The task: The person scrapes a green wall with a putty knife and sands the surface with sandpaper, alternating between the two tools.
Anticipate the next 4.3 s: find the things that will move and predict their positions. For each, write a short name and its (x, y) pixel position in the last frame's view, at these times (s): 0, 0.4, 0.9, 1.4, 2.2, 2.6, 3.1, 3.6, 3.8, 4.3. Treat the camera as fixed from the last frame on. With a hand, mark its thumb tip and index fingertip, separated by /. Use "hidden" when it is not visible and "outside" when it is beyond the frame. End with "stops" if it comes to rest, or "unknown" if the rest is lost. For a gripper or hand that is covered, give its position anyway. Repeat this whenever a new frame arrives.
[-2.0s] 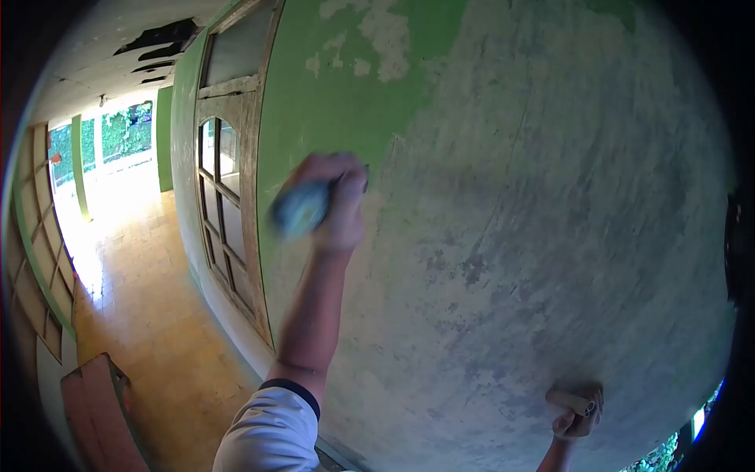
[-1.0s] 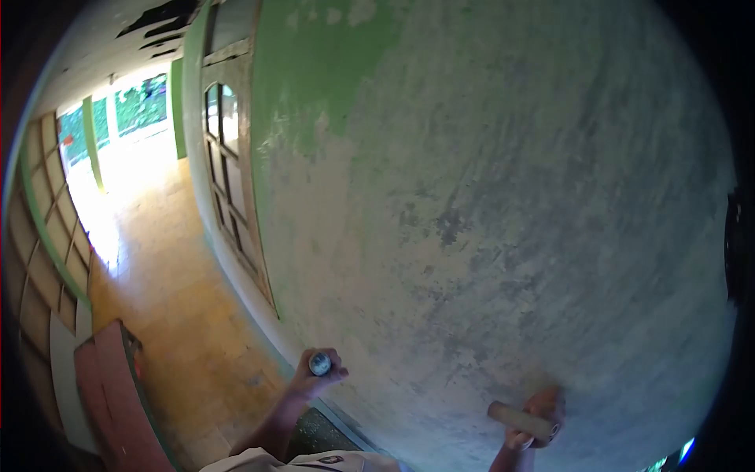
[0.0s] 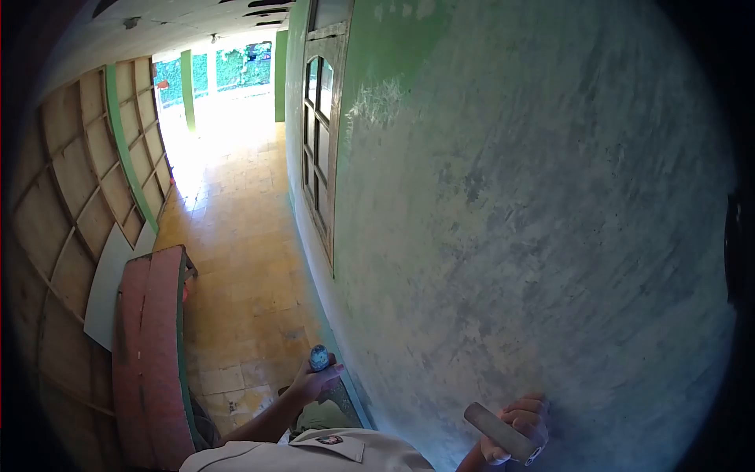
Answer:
putty knife with green-black handle: (320, 361) (327, 350) (318, 308) (306, 281) (289, 255) (299, 277) (293, 252) (323, 212) (334, 140) (354, 84)
piece of sandpaper: (500, 433) (497, 425) (495, 396) (432, 301) (395, 247) (318, 245) (301, 242) (279, 232) (276, 240) (264, 241)
left hand: (340, 367)/(330, 372) (347, 356)/(336, 361) (335, 316)/(324, 319) (320, 288)/(310, 291) (291, 251)/(292, 265) (313, 270)/(327, 261) (304, 252)/(308, 254) (281, 242)/(287, 240) (275, 249)/(282, 247) (263, 249)/(269, 246)
right hand: (495, 467)/(507, 426) (492, 446)/(504, 414) (487, 405)/(505, 389) (432, 304)/(449, 302) (378, 248)/(408, 254) (318, 247)/(322, 250) (290, 258)/(306, 249) (310, 215)/(322, 208) (333, 124)/(346, 135) (355, 53)/(357, 69)

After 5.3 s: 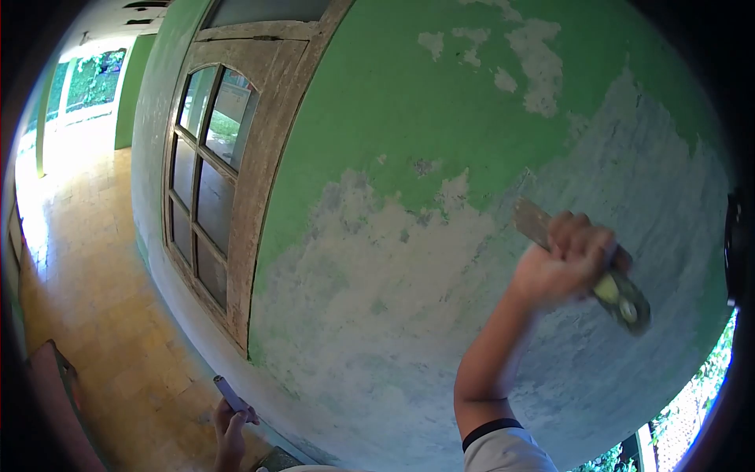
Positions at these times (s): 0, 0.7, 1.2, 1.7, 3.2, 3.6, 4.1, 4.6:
putty knife with green-black handle: (582, 265) (549, 235) (384, 310) (437, 281) (453, 305) (425, 309) (424, 294) (440, 286)
piece of sandpaper: (234, 399) (236, 397) (250, 397) (305, 333) (351, 316) (345, 362) (385, 279) (435, 228)
left hand: (242, 413)/(244, 406) (244, 413)/(246, 406) (268, 405)/(265, 398) (342, 339)/(329, 345) (387, 314)/(395, 306) (376, 355)/(375, 345) (406, 289)/(401, 288) (454, 242)/(444, 252)
right hand: (594, 221)/(597, 244) (537, 193)/(544, 219) (348, 357)/(340, 327) (412, 303)/(420, 301) (447, 325)/(471, 310) (430, 321)/(420, 302) (428, 282)/(426, 277) (460, 258)/(451, 255)

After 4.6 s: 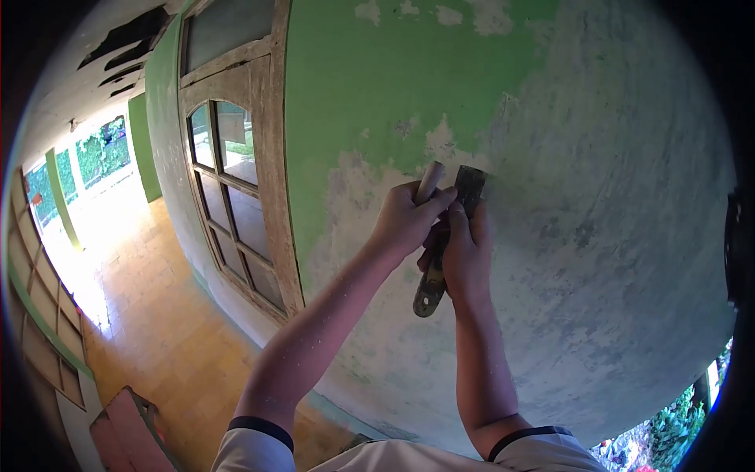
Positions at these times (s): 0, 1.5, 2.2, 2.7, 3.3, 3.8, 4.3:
putty knife with green-black handle: (448, 241) (436, 204) (434, 231) (431, 218) (441, 237) (442, 228) (436, 228)
piece of sandpaper: (429, 183) (425, 127) (422, 166) (425, 144) (427, 167) (432, 151) (423, 147)
left hand: (450, 193)/(447, 205) (442, 145)/(431, 157) (440, 175)/(432, 196) (442, 158)/(433, 176) (447, 177)/(441, 195) (452, 166)/(443, 179) (444, 163)/(435, 176)
right hand: (459, 207)/(451, 207) (443, 158)/(434, 164) (443, 194)/(437, 199) (442, 174)/(431, 177) (448, 193)/(438, 193) (450, 183)/(440, 182) (447, 178)/(438, 180)

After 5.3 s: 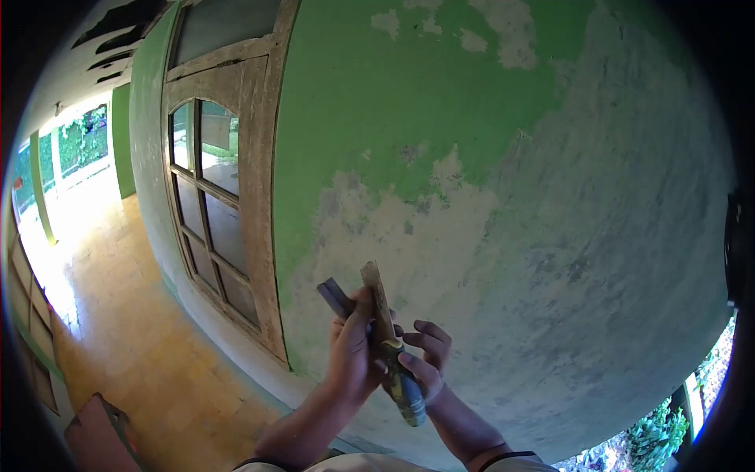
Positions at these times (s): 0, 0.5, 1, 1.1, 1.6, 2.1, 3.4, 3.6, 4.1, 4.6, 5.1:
putty knife with green-black handle: (388, 345) (522, 309) (564, 219) (563, 219) (567, 231) (551, 201) (582, 243) (560, 206) (555, 199) (580, 263) (542, 231)
piece of sandpaper: (337, 300) (357, 341) (301, 407) (295, 408) (286, 405) (290, 402) (293, 405) (294, 405) (287, 408) (288, 413) (284, 417)
left hand: (366, 295)/(376, 301) (375, 339)/(384, 338) (315, 406)/(321, 409) (307, 406)/(313, 409) (297, 402)/(303, 404) (301, 402)/(307, 403) (306, 403)/(310, 405) (308, 404)/(313, 406) (300, 410)/(306, 412) (301, 413)/(306, 414) (296, 417)/(301, 418)
right hand: (380, 369)/(401, 355) (558, 328)/(538, 314) (583, 185)/(579, 208) (591, 195)/(587, 219) (590, 189)/(586, 214) (575, 161)/(574, 188) (596, 185)/(595, 218) (561, 155)/(562, 187) (560, 159)/(560, 192) (589, 222)/(583, 258) (547, 186)/(545, 216)

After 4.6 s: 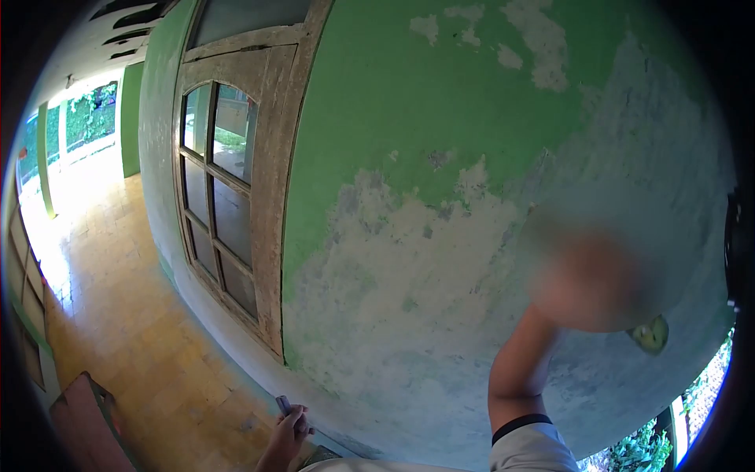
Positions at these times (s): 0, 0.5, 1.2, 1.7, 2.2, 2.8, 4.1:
putty knife with green-black handle: (596, 278) (563, 246) (583, 263) (542, 273) (503, 340) (476, 353) (471, 430)
piece of sandpaper: (285, 408) (281, 412) (283, 411) hidden hidden hidden (486, 457)
left hand: (299, 409)/(304, 410) (293, 413)/(298, 414) (297, 411)/(301, 414) (299, 406)/(318, 417) (328, 416)/(330, 425) (414, 417)/(416, 404) (484, 437)/(478, 434)
right hand: (608, 242)/(598, 274) (572, 206)/(567, 233) (579, 199)/(577, 228) (511, 235)/(519, 253) (488, 357)/(489, 352) (470, 372)/(459, 355) (479, 468)/(483, 453)

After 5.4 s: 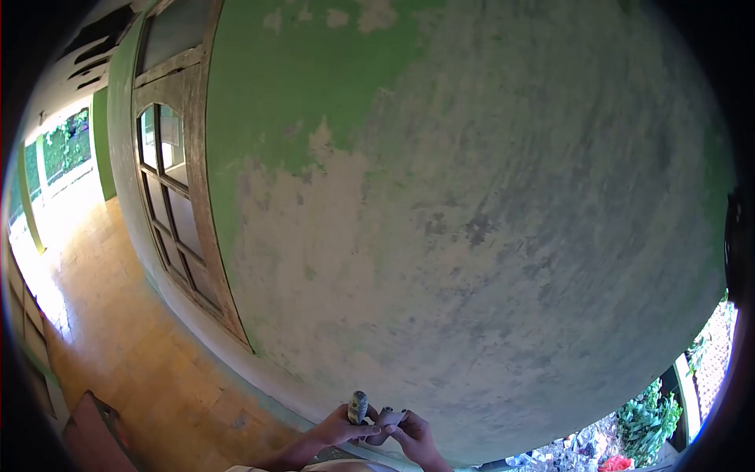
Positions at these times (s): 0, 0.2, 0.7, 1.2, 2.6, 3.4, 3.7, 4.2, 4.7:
putty knife with green-black handle: (357, 414) (346, 410) (304, 395) (293, 388) (285, 359) (270, 345) (268, 350) (264, 352) (263, 353)
piece of sandpaper: (385, 424) (370, 421) (339, 411) (327, 412) (323, 387) (601, 109) outside (311, 212) (568, 23)
left hand: (377, 428)/(378, 420) (363, 424)/(365, 415) (325, 410)/(329, 403) (314, 408)/(313, 396) (299, 379)/(304, 363) (285, 358)/(292, 347) (283, 361)/(290, 351) (282, 363)/(287, 353) (277, 361)/(283, 351)
right hand: (389, 427)/(389, 424) (374, 423)/(374, 418) (358, 413)/(357, 405) (344, 415)/(341, 401) (350, 382)/(353, 382) (575, 121)/(583, 75) (491, 9)/outside (313, 250)/(302, 216) (533, 30)/(544, 3)

